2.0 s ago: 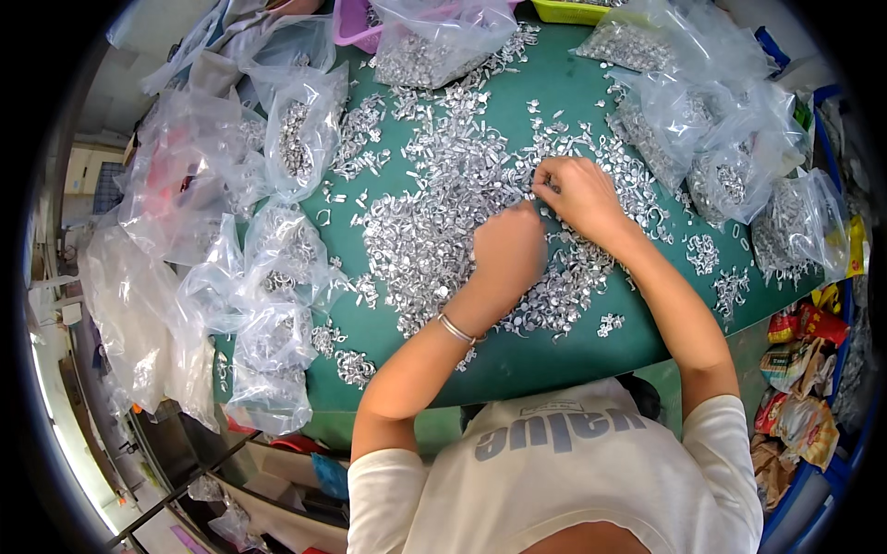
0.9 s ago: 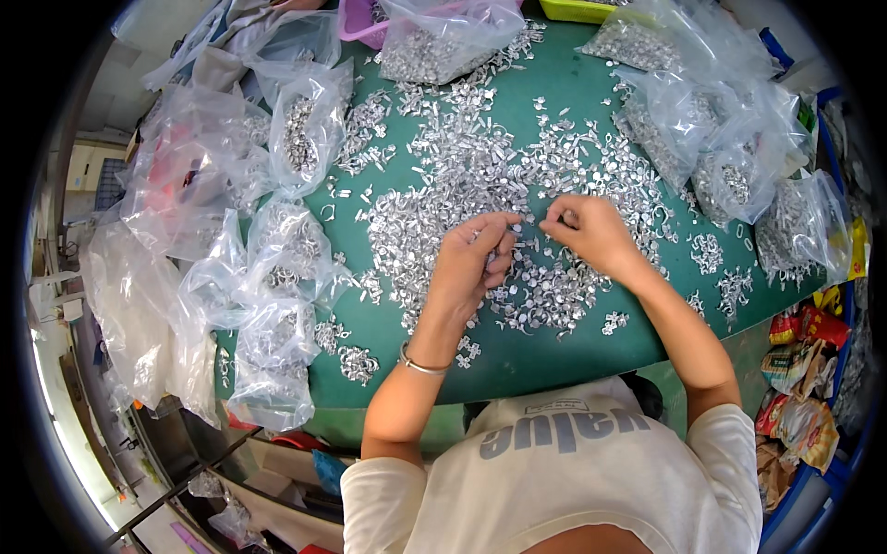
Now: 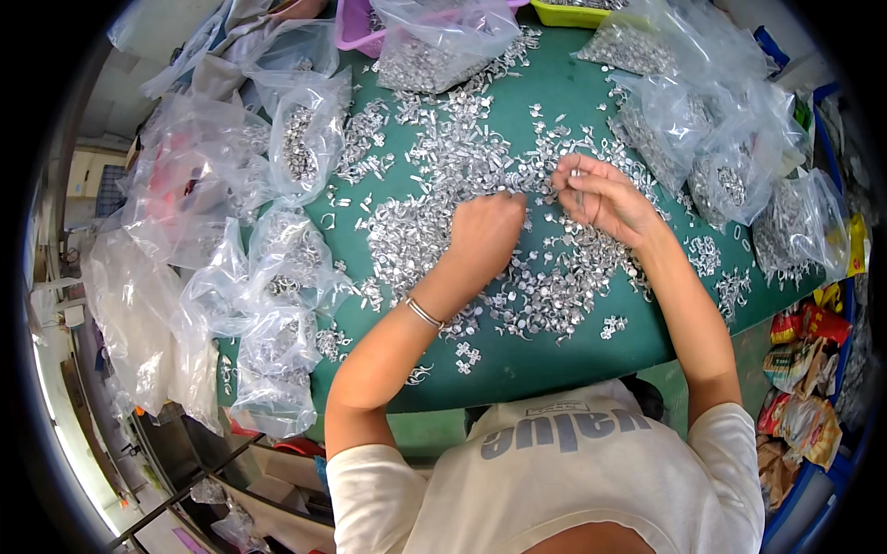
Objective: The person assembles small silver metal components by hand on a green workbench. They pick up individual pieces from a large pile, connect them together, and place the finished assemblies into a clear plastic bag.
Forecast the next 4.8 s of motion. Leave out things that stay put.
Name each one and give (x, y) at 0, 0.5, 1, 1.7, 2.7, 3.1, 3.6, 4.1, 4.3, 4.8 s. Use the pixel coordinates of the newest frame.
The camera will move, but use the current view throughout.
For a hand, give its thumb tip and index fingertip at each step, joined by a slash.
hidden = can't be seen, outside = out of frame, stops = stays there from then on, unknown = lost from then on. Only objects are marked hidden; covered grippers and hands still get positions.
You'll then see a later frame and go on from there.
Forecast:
handful of silver metal pieces: hidden hidden (529, 255) (582, 262) hidden hidden hidden hidden hidden hidden
left hand: (504, 218)/(515, 211) (516, 221)/(521, 211) (519, 223)/(543, 220) (590, 250)/(609, 232) (509, 180)/(507, 170) (526, 184)/(523, 176) (529, 205)/(528, 193) (560, 230)/(561, 224) (605, 250)/(605, 232) (541, 267)/(544, 254)
right hand: (566, 178)/(557, 177) (535, 180)/(542, 170) (585, 188)/(567, 187) (593, 233)/(552, 219) (814, 195)/(814, 191) (763, 236)/(764, 229) (575, 223)/(570, 200) (579, 243)/(582, 224) (692, 266)/(698, 257) (794, 274)/(797, 273)

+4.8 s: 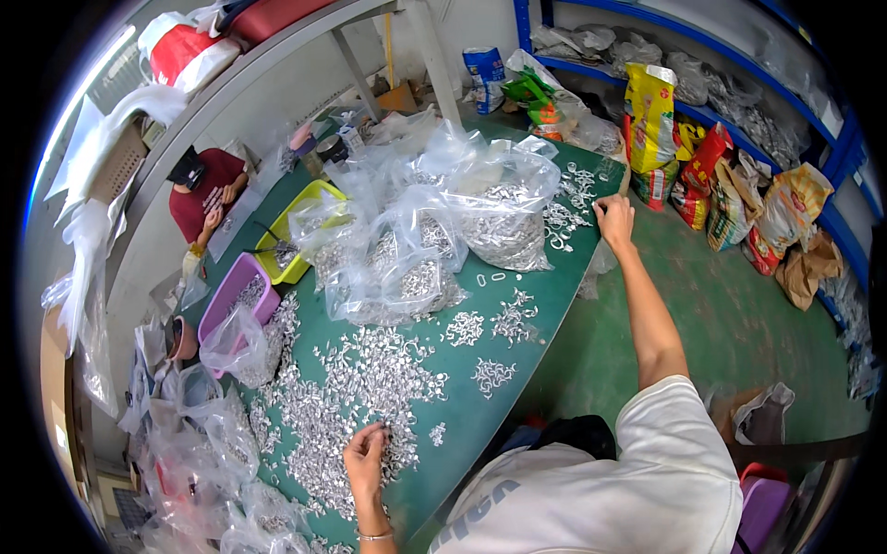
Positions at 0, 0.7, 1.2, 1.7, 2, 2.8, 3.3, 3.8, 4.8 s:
pile of small silver metal pieces: (381, 395) (363, 422) (343, 424) (342, 443) (329, 431) stops
left hand: (380, 435)/(380, 425) (365, 419)/(359, 395) (325, 373)/(318, 353) (368, 438)/(368, 413) (352, 420)/(346, 404) (374, 391)/(365, 386) (344, 397)/(348, 393) (375, 402)/(371, 396) (347, 409)/(350, 401)
right hand: (598, 207)/(600, 202) (368, 385)/(354, 364) (353, 356)/(342, 338) (394, 438)/(372, 424) (372, 387)/(366, 380) (376, 375)/(371, 368) (373, 374)/(365, 377) (394, 396)/(385, 397) (395, 393)/(387, 383)

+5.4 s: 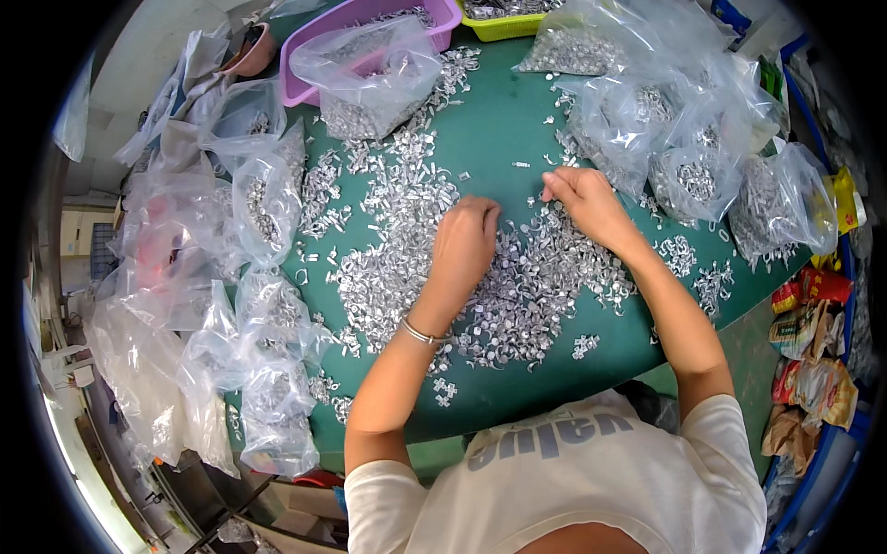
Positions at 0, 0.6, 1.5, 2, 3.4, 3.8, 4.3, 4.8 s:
pile of small silver metal pieces: (524, 288) (524, 288) (524, 288) (480, 300) (485, 319) stops
left hand: (493, 208)/(493, 202) (482, 231)/(484, 215) (494, 297)/(519, 300) (487, 322)/(499, 310) (449, 260)/(460, 264) (471, 256)/(462, 253) (463, 245)/(459, 232) (484, 244)/(488, 267)
right hand: (545, 183)/(547, 190) (549, 198)/(540, 201) (492, 349)/(497, 345) (526, 290)/(506, 265) (484, 233)/(479, 223) (485, 225)/(470, 217) (503, 272)/(500, 267) (539, 242)/(543, 235)

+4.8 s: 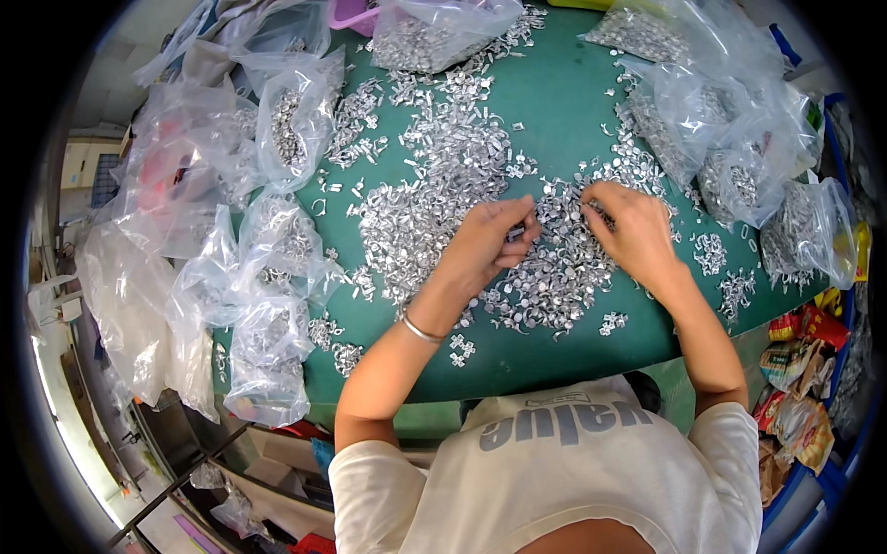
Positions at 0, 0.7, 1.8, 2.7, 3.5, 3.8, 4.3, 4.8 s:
handful of silver metal pieces: hidden hidden hidden (523, 323) hidden hidden (545, 297) (747, 258)
left hand: (533, 199)/(532, 224) (528, 217)/(529, 205) (537, 219)/(537, 210) (540, 295)/(563, 275) (505, 268)/(504, 251) (500, 255)/(498, 241) (535, 273)/(560, 262) (540, 301)/(560, 291)
right hand: (587, 209)/(592, 202) (560, 231)/(565, 223) (579, 220)/(584, 225) (584, 255)/(578, 248) (539, 254)/(538, 241) (536, 252)/(531, 231) (575, 242)/(536, 239) (760, 222)/(751, 225)

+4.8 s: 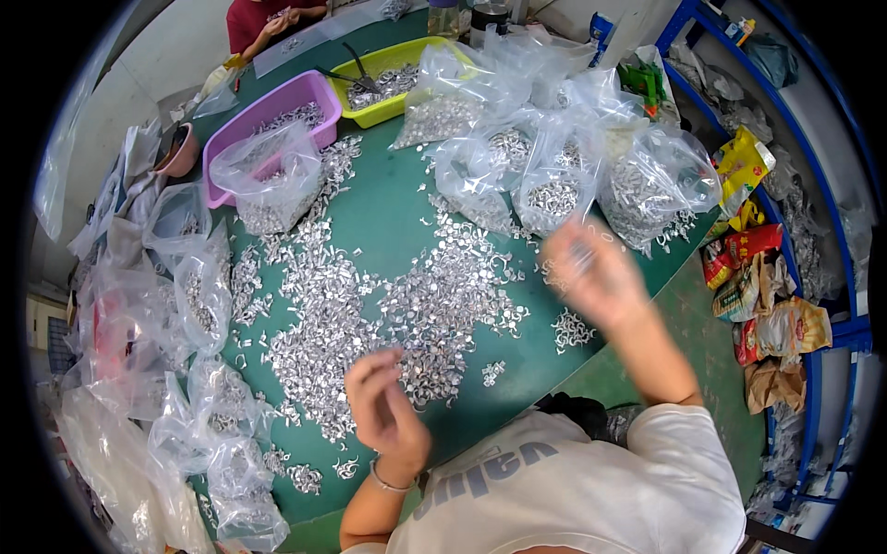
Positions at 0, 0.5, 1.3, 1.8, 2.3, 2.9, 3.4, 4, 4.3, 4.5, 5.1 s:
pile of small silver metal pieces: (416, 325) (407, 345) (394, 352) (361, 355) (391, 357) (387, 355) (412, 349) (375, 365) stops
left hand: (390, 382)/(398, 370) (347, 349)/(322, 327) (353, 321)/(328, 292) (399, 388)/(392, 349) (351, 348)/(342, 324) (370, 389)/(362, 364) (401, 368)/(401, 353) (401, 352)/(408, 339) (379, 349)/(391, 348) (389, 365)/(393, 361) (421, 381)/(412, 366)
right hand: (578, 222)/(569, 231) (629, 173)/(629, 154) (338, 284)/(340, 276) (414, 361)/(391, 346) (405, 320)/(393, 308) (440, 347)/(432, 341) (464, 329)/(455, 322) (452, 337)/(447, 329) (461, 327)/(449, 328) (451, 336)/(442, 330) (457, 329)/(453, 336)

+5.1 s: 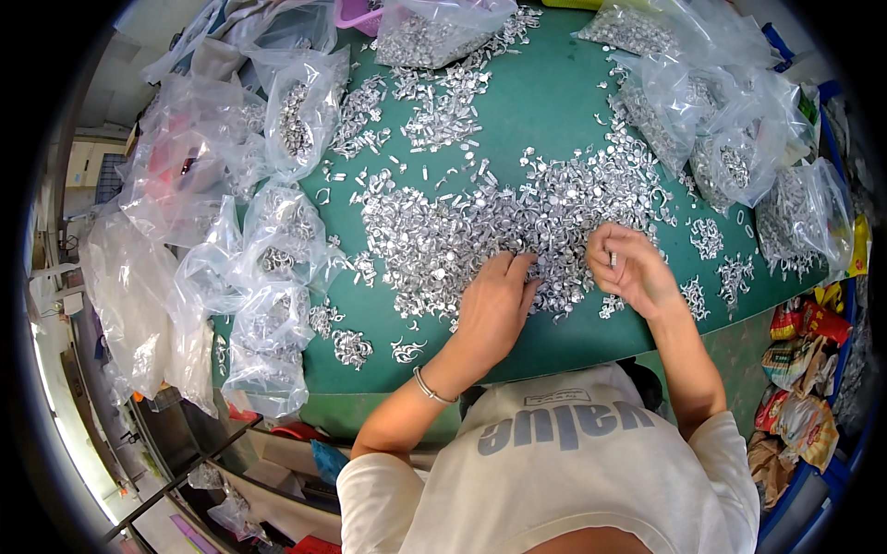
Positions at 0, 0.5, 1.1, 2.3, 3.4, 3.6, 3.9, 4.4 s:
small bunch of silver metal pieces: (613, 259) hidden hidden hidden hidden hidden (550, 189) hidden
left hand: (534, 283)/(532, 262) (519, 289)/(521, 278) (503, 264)/(492, 244) (494, 257)/(484, 243) (457, 205)/(451, 197) (454, 205)/(448, 199) stops
right hand: (604, 242)/(595, 248) (548, 243)/(543, 234) (547, 241)/(542, 231) (526, 240)/(518, 229) (517, 201)/(518, 188) (517, 196)/(517, 185) (536, 165)/(525, 178) (495, 181)/(510, 175)

